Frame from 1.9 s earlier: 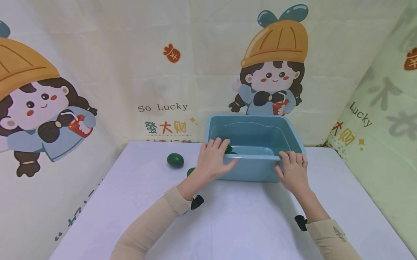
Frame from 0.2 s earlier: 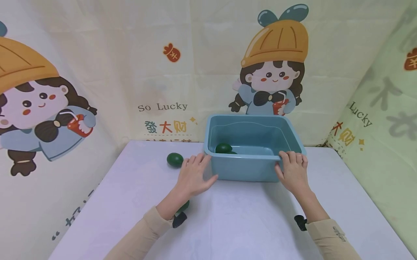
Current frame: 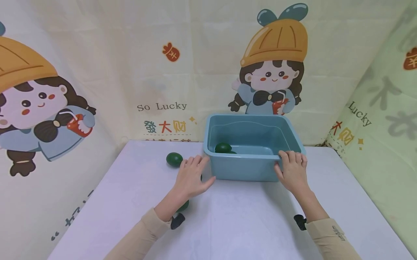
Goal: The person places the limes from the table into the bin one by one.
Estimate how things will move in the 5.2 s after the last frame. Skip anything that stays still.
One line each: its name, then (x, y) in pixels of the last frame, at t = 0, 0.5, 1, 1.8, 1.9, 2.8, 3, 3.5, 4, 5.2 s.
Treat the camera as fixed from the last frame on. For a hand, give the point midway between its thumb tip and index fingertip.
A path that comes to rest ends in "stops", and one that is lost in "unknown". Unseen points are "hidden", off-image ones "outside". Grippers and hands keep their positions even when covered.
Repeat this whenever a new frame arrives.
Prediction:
left hand: (211, 169) (205, 172) (197, 178) (186, 185) (185, 186) (176, 196) (176, 198) (174, 202) (172, 204) (174, 205)

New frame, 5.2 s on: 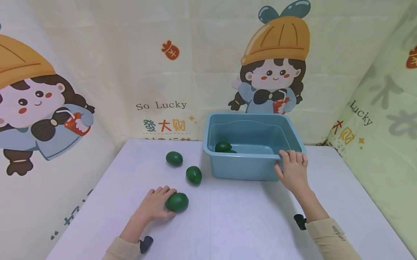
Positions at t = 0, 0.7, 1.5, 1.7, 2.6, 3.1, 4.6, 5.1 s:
green lime: (177, 202) (177, 202) (177, 200) (177, 199) (181, 195) (186, 190) (199, 178) (203, 173)
left hand: (174, 205) (175, 205) (175, 203) (175, 203) (180, 198) (185, 193) (198, 180) (202, 176)

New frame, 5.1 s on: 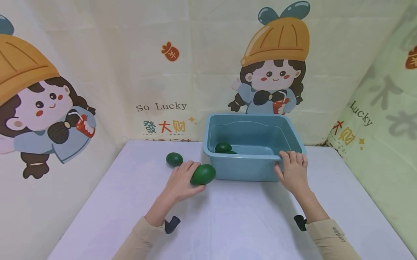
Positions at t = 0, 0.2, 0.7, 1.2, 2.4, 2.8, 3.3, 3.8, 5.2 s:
green lime: (203, 175) (205, 173) (207, 168) (210, 163) (220, 150) (222, 145) (220, 142) (221, 140) (222, 138)
left hand: (202, 177) (204, 175) (206, 170) (208, 165) (218, 151) (221, 147) (219, 143) (219, 140) (221, 138)

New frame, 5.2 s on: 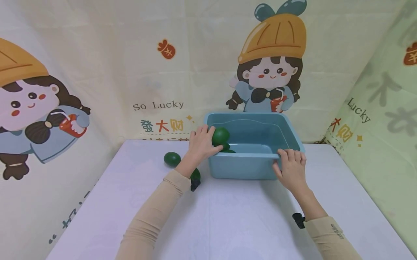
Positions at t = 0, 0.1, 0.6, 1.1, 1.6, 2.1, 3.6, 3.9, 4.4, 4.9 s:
green lime: (220, 136) (220, 136) (218, 146) stops
left hand: (218, 137) (218, 137) (218, 136) (213, 135) (202, 137) (193, 142) (189, 164) (189, 166) (190, 170) (191, 173)

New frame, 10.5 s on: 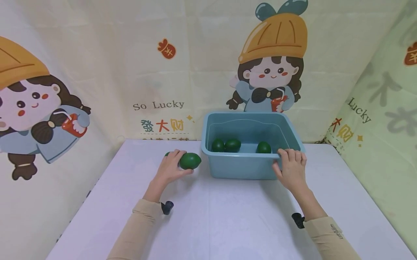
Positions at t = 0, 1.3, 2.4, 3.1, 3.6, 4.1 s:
green lime: (190, 161) (187, 153) (194, 145) (206, 142) (212, 142) (218, 142)
left hand: (189, 163) (185, 153) (192, 145) (204, 142) (211, 141) (216, 141)

